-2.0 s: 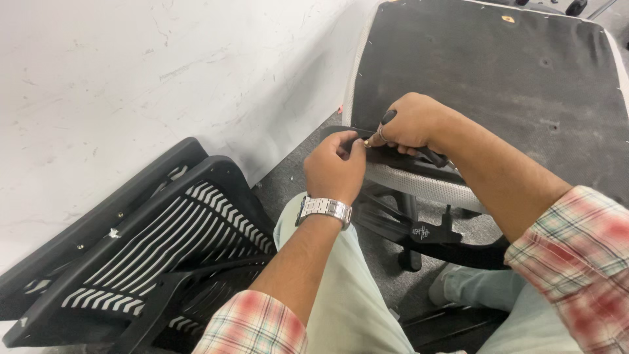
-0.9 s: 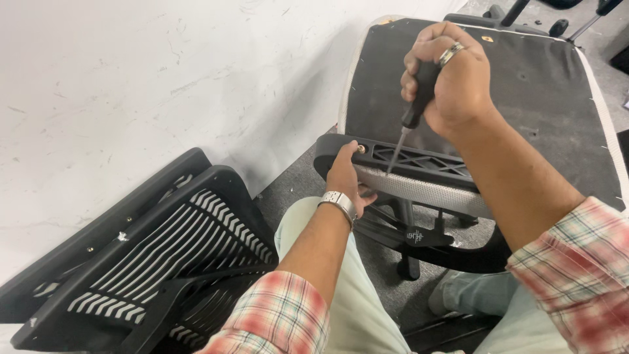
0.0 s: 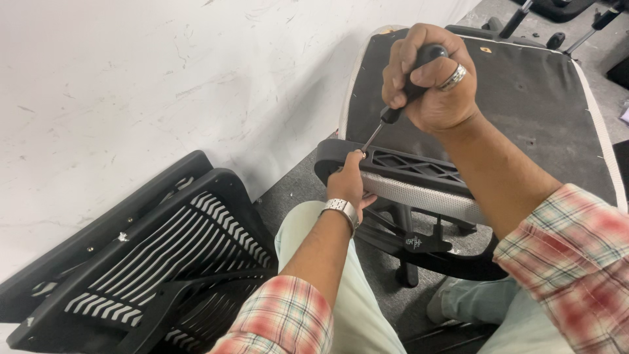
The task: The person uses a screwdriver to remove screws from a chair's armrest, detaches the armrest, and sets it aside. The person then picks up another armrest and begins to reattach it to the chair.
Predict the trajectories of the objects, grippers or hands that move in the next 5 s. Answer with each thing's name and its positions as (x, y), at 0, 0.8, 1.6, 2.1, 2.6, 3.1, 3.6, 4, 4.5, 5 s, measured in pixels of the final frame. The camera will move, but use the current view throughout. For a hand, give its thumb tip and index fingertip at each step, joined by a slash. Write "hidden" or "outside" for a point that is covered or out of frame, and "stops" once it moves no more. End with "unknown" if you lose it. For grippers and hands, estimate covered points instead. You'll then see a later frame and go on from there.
black-handled screwdriver: (395, 110) (384, 103) (380, 101) (384, 109) (400, 108) (391, 115) (382, 114) (373, 112) (376, 111) (367, 111)
right hand: (420, 75)/(416, 75) (393, 35)/(386, 43) (381, 39)/(379, 35) (380, 36)/(398, 42) (436, 34)/(424, 45) (413, 47)/(407, 58) (407, 46)/(385, 46) (370, 60)/(369, 39) (367, 62)/(384, 40) (355, 76)/(368, 34)

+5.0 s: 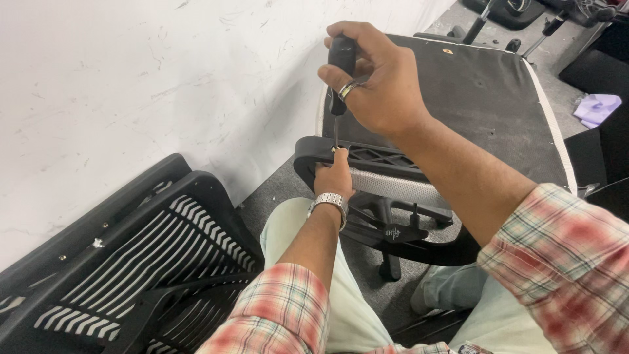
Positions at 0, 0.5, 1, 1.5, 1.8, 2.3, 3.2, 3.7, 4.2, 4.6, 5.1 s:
black-handled screwdriver: (338, 102) (345, 101) (346, 103) (346, 100) (353, 104) (343, 102) (340, 106) (346, 103) stops
right hand: (325, 72)/(333, 33) (346, 55)/(340, 33) (338, 50)/(337, 32) (341, 48)/(343, 32) (351, 40)/(348, 47) (338, 53)/(333, 39) (345, 73)/(319, 36) (331, 55)/(341, 52) (326, 72)/(346, 61) (341, 60)/(332, 49) (328, 72)/(342, 64)

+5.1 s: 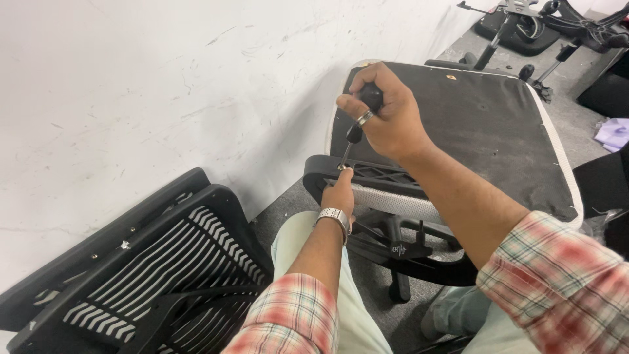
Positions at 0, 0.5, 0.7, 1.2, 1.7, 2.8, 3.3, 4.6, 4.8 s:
left hand: (350, 169)/(343, 182) (350, 169)/(340, 185) (352, 169)/(343, 186) (353, 168)/(345, 186) (352, 167)/(343, 182) (354, 170)/(345, 186) (354, 170)/(341, 185) (363, 171)/(342, 188) (365, 172)/(343, 189)
right hand: (340, 100)/(353, 93) (333, 113)/(337, 96) (346, 91)/(347, 90) (344, 93)/(352, 78) (365, 85)/(358, 65) (357, 79)/(356, 87) (350, 91)/(374, 79) (350, 105)/(361, 93) (356, 91)/(348, 82)

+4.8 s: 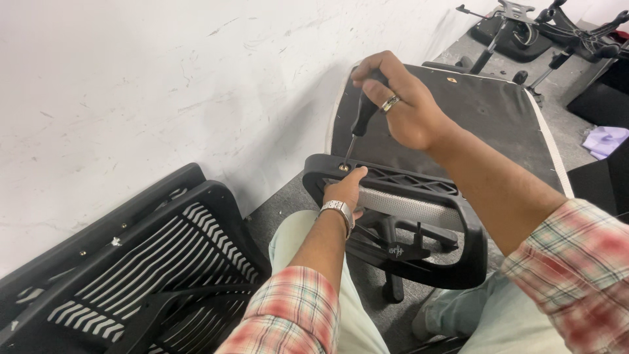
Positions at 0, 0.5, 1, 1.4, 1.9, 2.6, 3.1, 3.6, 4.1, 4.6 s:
black-handled screwdriver: (361, 124) (362, 125) (361, 124) (366, 123) (396, 110) (512, 126) (518, 217) (512, 223) (511, 223) (530, 184)
left hand: (365, 168)/(341, 184) (364, 168)/(340, 185) (365, 167)/(338, 186) (366, 168)/(338, 185) (365, 181)/(340, 175) (389, 182)/(359, 185) (431, 195)/(408, 200) (430, 188)/(403, 198) (436, 180)/(417, 201) (441, 184)/(418, 202)
right hand: (364, 85)/(356, 74) (359, 87)/(370, 82) (353, 97)/(369, 74) (365, 94)/(373, 69) (405, 71)/(415, 48) (538, 76)/(549, 63) (473, 181)/(468, 169) (471, 176)/(459, 181) (473, 175)/(458, 180) (530, 126)/(531, 134)

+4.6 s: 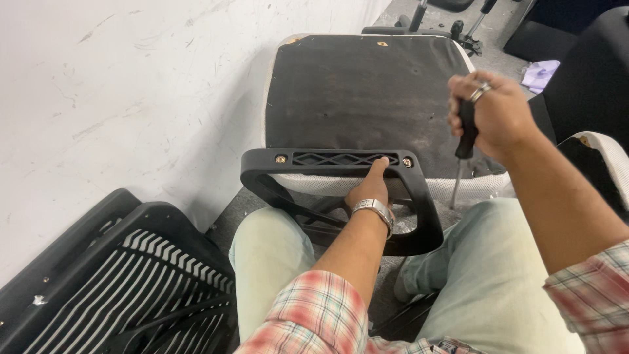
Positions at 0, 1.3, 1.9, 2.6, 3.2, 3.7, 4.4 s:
black-handled screwdriver: (466, 144) (448, 118) (450, 119) (445, 121) (441, 123) (424, 119) (425, 115)
right hand: (455, 85)/(458, 93) (480, 55)/(484, 75) (488, 63)/(473, 86) (478, 70)/(461, 95) (473, 73)/(457, 98) (450, 64)/(428, 73) (438, 76)/(428, 54)

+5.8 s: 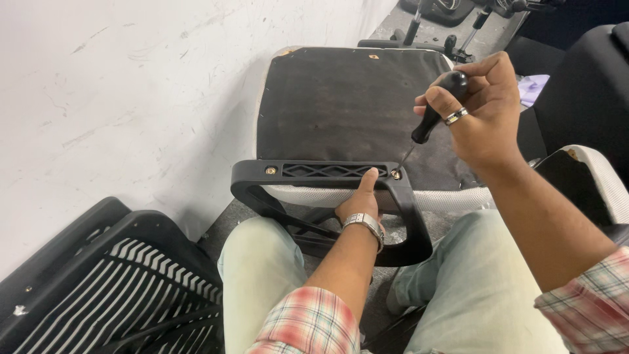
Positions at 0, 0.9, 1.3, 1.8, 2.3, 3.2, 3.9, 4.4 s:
right hand: (434, 88)/(457, 73) (424, 83)/(435, 71) (447, 83)/(445, 74) (448, 83)/(447, 76) (446, 84)/(450, 78) (444, 80)/(446, 84) (442, 78)/(438, 75) (439, 88)/(429, 64)

